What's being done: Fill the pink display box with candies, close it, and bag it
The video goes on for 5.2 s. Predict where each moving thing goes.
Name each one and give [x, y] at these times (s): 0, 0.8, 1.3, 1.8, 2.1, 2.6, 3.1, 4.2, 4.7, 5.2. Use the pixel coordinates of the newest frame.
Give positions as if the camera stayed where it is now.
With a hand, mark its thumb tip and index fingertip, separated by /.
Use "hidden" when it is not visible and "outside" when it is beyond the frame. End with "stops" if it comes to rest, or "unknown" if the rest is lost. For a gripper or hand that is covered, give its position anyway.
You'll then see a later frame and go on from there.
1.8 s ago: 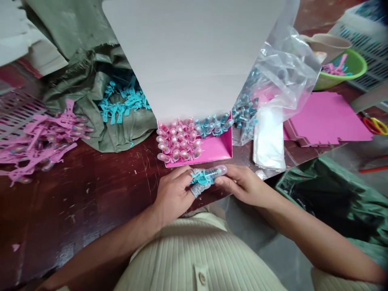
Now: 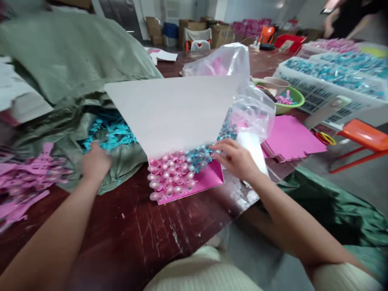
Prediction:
turquoise plastic toy gun: hidden [193, 219] [207, 223] [209, 224] [211, 216] [205, 216] [206, 221] [211, 167] [208, 163] hidden
clear candy tube: hidden [207, 210] [216, 219] [213, 208] [216, 202] [210, 201] [217, 209] hidden hidden hidden
clear candy tube: hidden hidden hidden hidden hidden [227, 213] [221, 218] [221, 162] hidden hidden
left hand: [113, 153]/[109, 152] [193, 228]/[197, 229] [194, 236]/[205, 237] [198, 226]/[206, 232] [216, 222]/[214, 221] [218, 228]/[213, 223] [208, 227]/[203, 231] [191, 176]/[200, 164] [196, 175]/[200, 166] [117, 148]/[104, 140]
right hand: [213, 155]/[211, 149] [214, 218]/[203, 205] [222, 226]/[211, 219] [232, 166]/[228, 158] [226, 145]/[227, 144] [230, 224]/[222, 214] [225, 218]/[224, 229] [221, 165]/[225, 162] [216, 163]/[218, 158] [216, 162]/[215, 161]

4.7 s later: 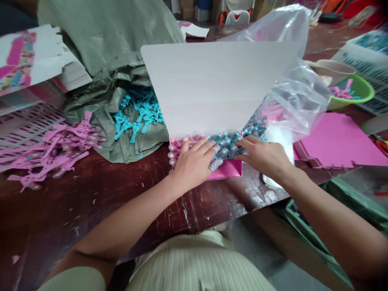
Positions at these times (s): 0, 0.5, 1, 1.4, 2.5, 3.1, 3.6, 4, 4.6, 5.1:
turquoise plastic toy gun: hidden hidden [134, 124] [147, 139] [195, 195] [216, 201] [213, 201] [210, 199] [214, 203] [232, 211]
clear candy tube: hidden hidden hidden hidden [256, 156] [232, 202] [222, 188] [217, 186] [228, 196] [238, 196]
clear candy tube: hidden hidden hidden hidden hidden hidden hidden [238, 200] [230, 205] [248, 208]
left hand: [215, 161]/[220, 153] [142, 122]/[131, 113] [135, 131]/[131, 124] unknown
right hand: [238, 153]/[240, 149] [239, 152]/[237, 152] [240, 147]/[236, 145] [237, 152]/[240, 150] [257, 158]/[253, 148] [228, 211]/[222, 202] [248, 146]/[247, 141] [244, 203]/[238, 192] [231, 208]/[226, 210] [249, 228]/[238, 190]

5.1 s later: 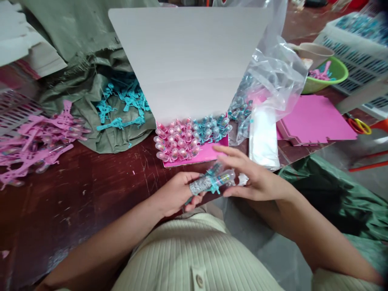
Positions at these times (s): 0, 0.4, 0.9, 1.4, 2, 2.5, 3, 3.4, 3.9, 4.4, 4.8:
turquoise plastic toy gun: [212, 181] [210, 173] [205, 145] hidden hidden hidden hidden hidden hidden hidden hidden
turquoise plastic toy gun: [118, 124] [118, 124] [118, 124] [115, 122] [100, 117] [160, 180] [201, 187] [202, 178] [192, 174] [197, 174] [198, 174]
clear candy tube: [217, 168] [225, 166] hidden hidden hidden hidden hidden hidden hidden hidden hidden
clear candy tube: hidden hidden hidden hidden hidden [244, 118] [213, 183] [213, 175] [202, 169] [203, 165] [207, 165]
clear candy tube: hidden hidden hidden hidden hidden hidden hidden hidden hidden [235, 157] [215, 176]
left hand: [216, 183]/[209, 191] [202, 176]/[199, 174] [192, 155]/[199, 153] [134, 124]/[128, 116] [113, 126]/[109, 131] [164, 182]/[167, 176] [199, 189]/[208, 189] [198, 180]/[208, 178] [191, 177]/[198, 173] [205, 182]/[203, 178] [207, 180]/[205, 179]
right hand: [227, 194]/[215, 159] [225, 175]/[217, 162] [211, 148]/[209, 144] [206, 143]/[210, 143] [234, 114]/[233, 113] [236, 126]/[234, 119] [215, 189]/[207, 181] [212, 179]/[212, 171] [232, 134]/[230, 129] [236, 160]/[234, 148] [216, 180]/[212, 174]

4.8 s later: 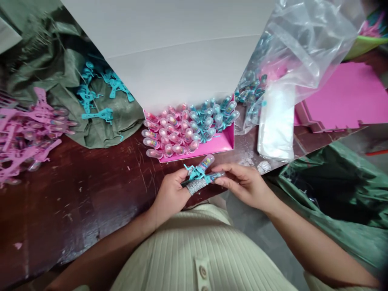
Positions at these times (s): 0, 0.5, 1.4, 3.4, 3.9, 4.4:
turquoise plastic toy gun: [196, 173] [201, 172] [226, 132] hidden hidden hidden
clear candy tube: [207, 162] [216, 162] hidden hidden hidden hidden
clear candy tube: [216, 175] [220, 174] [235, 130] [237, 128] [237, 128] hidden
clear candy tube: hidden hidden hidden hidden [288, 120] [206, 183]
left hand: [206, 182]/[204, 179] [208, 180]/[206, 176] [203, 141]/[217, 137] unknown
right hand: [217, 182]/[213, 174] [226, 179]/[224, 182] [233, 136]/[242, 124] [243, 98]/[237, 95] [277, 127]/[277, 111] [211, 190]/[202, 179]

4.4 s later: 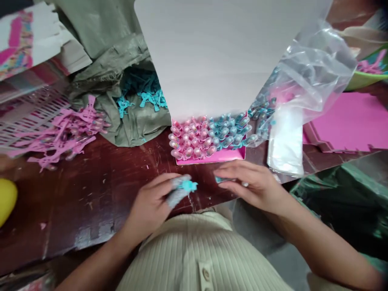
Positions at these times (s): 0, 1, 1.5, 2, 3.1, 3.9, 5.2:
turquoise plastic toy gun: hidden [206, 182] [180, 179] [156, 178] [206, 180] [239, 198] [221, 152]
clear candy tube: [224, 179] [220, 182] [186, 173] [157, 165] [217, 170] [254, 192] hidden
clear candy tube: hidden hidden [272, 118] [279, 127] [226, 185] hidden hidden
right hand: [228, 186]/[221, 174] [224, 175]/[226, 186] [266, 117]/[267, 118] [270, 132]/[270, 121] [225, 196]/[222, 179] [251, 203]/[237, 188] [225, 158]/[228, 151]

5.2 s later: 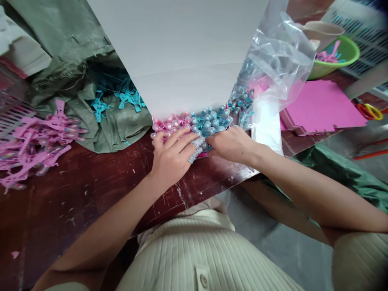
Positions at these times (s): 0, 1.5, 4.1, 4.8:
turquoise plastic toy gun: [206, 145] [241, 134] hidden hidden
clear candy tube: hidden hidden [250, 137] [218, 173]
left hand: [190, 149]/[200, 148] [225, 127]/[228, 128] unknown
right hand: [211, 151]/[214, 144] [277, 138]/[264, 103] [242, 141]/[240, 131] [216, 178]/[213, 170]

